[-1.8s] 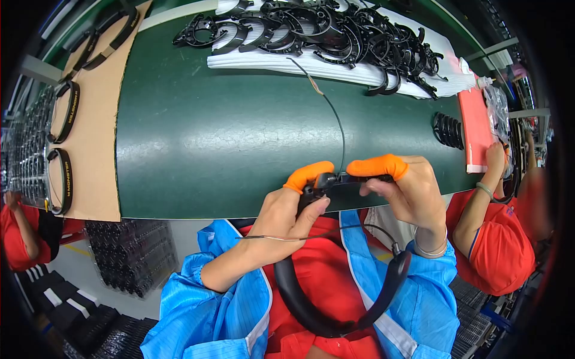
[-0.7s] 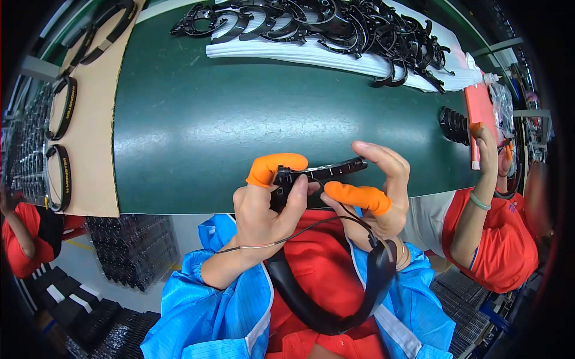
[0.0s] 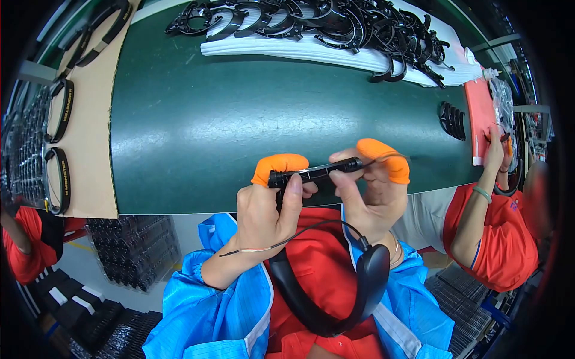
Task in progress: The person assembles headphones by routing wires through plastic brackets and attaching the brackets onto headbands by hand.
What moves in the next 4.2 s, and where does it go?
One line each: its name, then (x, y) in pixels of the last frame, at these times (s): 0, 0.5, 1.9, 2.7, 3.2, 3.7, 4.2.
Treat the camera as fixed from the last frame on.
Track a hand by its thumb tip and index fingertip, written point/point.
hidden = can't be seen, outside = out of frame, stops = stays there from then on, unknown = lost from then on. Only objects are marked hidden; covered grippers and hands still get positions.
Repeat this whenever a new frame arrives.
black padded headband with wires: (329, 328) (328, 328) (324, 326) (316, 324) (316, 325) (322, 324) (337, 326)
black curved plastic bracket: (316, 171) (316, 174) (330, 171) (309, 173) (310, 175) (318, 172) (355, 165)
left hand: (298, 179)/(297, 165) (299, 179)/(298, 166) (317, 166)/(319, 158) (308, 184)/(278, 133) (308, 185)/(283, 129) (301, 191)/(270, 144) (328, 178)/(336, 185)
right hand: (335, 177)/(357, 146) (344, 173)/(350, 152) (333, 175)/(338, 153) (329, 174)/(334, 150) (332, 177)/(338, 154) (343, 172)/(349, 151) (391, 174)/(397, 149)

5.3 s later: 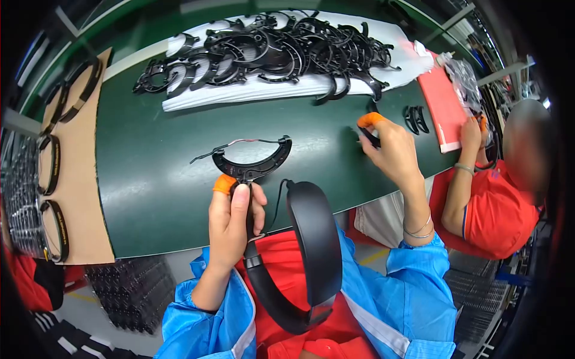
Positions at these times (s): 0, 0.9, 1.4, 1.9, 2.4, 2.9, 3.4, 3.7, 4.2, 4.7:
black padded headband with wires: (304, 321) (308, 324) (321, 320) (356, 317) (362, 324) (348, 336) (338, 340) (296, 326) (288, 308) (270, 279)
black curved plastic bracket: (252, 169) (259, 167) (261, 166) (272, 170) (271, 173) (275, 182) (275, 189) (266, 200) (267, 202) (262, 202)
black curved plastic cover: (370, 135) (389, 116) (396, 120) (287, 174) (279, 176) (278, 186) (277, 192) (267, 203) (268, 205) (263, 205)
black curved plastic cover: (374, 109) (371, 120) (369, 133) stops
left hand: (240, 185)/(250, 189) (246, 183)/(254, 184) (243, 184)/(257, 194) (250, 194)/(260, 196) (251, 198)/(260, 182) (258, 204)/(262, 198) (262, 206)/(269, 205) (241, 203)/(243, 179) (239, 202)/(249, 196) (241, 201)/(252, 191)
right hand: (367, 138)/(367, 125) (400, 101)/(405, 104) (415, 102)/(413, 93) (313, 154)/(314, 142) (302, 155)/(305, 144) (297, 176)/(310, 136) (300, 176)/(293, 164) (286, 193)/(279, 183) (286, 194)/(281, 185) (282, 204)/(276, 187)

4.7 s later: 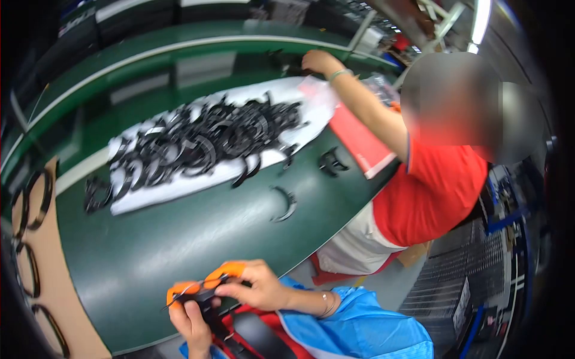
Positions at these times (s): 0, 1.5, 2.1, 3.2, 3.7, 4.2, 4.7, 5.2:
black padded headband with wires: (252, 346) (197, 68) (212, 69) stops
black padded headband with wires: (54, 330) (52, 327) (123, 302) (206, 355) (251, 350) (245, 338) (229, 331) (228, 328)
black curved plastic bracket: (287, 154) (287, 154) (287, 154) (287, 154) (282, 153) (276, 151) (202, 236) (205, 234)
right hand: (219, 291)/(210, 279) (197, 68)/(193, 72) (113, 292)/(111, 273) outside/(214, 344) (300, 168)/(288, 150) (288, 148)/(286, 144) (218, 260)/(211, 246) (197, 230)/(192, 209)

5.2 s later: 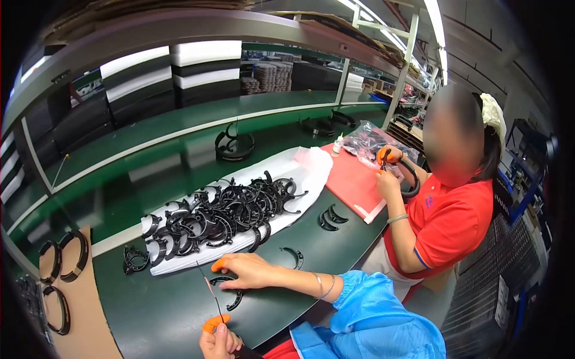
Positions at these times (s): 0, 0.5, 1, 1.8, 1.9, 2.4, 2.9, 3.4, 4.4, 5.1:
black padded headband with wires: (252, 355) outside outside outside outside outside outside outside outside outside
black curved plastic bracket: (230, 289) (237, 281) (222, 243) (227, 251) (231, 253) (224, 303) (240, 313) (242, 312) (238, 320) (235, 326)
left hand: (222, 325)/(226, 315) (222, 327)/(226, 317) (228, 325)/(234, 316) (220, 324)/(226, 314) (220, 325)/(225, 316) (224, 324)/(228, 318) (248, 333)/(238, 320) (243, 329)/(231, 316) (237, 335)/(226, 324) (229, 333)/(228, 327)
right hand: (224, 284)/(218, 269) (232, 262)/(224, 259) (228, 228)/(225, 235) (235, 234)/(229, 244) (235, 240)/(230, 247) (234, 291)/(230, 287) (251, 305)/(246, 302) (248, 309)/(243, 308) (256, 326)/(249, 319) (247, 327)/(240, 313)

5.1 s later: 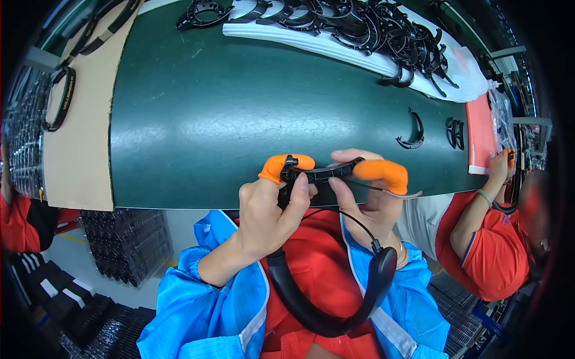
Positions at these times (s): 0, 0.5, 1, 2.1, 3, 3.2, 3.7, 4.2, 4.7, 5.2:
black curved plastic bracket: (322, 173) (325, 176) (325, 177) (347, 166) (319, 171) (318, 171) (322, 172) (318, 172) (321, 174) (323, 173)
left hand: (302, 178)/(303, 166) (304, 181)/(307, 166) (305, 179)/(307, 169) (337, 162)/(343, 154) (322, 170)/(305, 121) (319, 185)/(300, 125) (318, 186)/(304, 129) (316, 182)/(297, 128) (319, 184)/(302, 130) (318, 183)/(303, 129)
right hand: (333, 183)/(351, 160) (344, 180)/(369, 143) (353, 174)/(356, 155) (351, 167)/(354, 149) (348, 166)/(350, 148) (348, 168)/(350, 146) (342, 175)/(350, 149) (345, 175)/(350, 151) stops

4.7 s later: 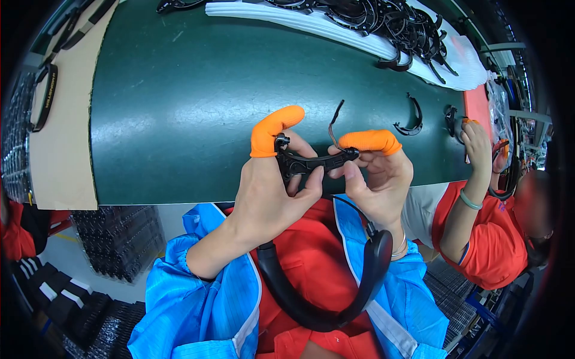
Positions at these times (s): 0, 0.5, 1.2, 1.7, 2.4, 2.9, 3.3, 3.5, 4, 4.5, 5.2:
black curved plastic bracket: (314, 162) (317, 162) (332, 161) (328, 164) stops
left hand: (312, 173)/(293, 114) (312, 172)/(294, 113) (304, 185)/(296, 153) (319, 175)/(308, 122) (321, 174)/(306, 133) (314, 173)/(301, 119) (320, 171)/(298, 117) (319, 171)/(297, 118) (319, 172)/(300, 116) (317, 174)/(300, 114) (319, 176)/(292, 116)
right hand: (344, 165)/(345, 140) (346, 163)/(347, 141) (367, 163)/(369, 140) (356, 164)/(361, 144) (341, 169)/(354, 144) (348, 168)/(350, 140) (356, 168)/(352, 140) (354, 167)/(350, 141) (353, 163)/(354, 140) (348, 171)/(353, 140) (348, 169)/(352, 144)

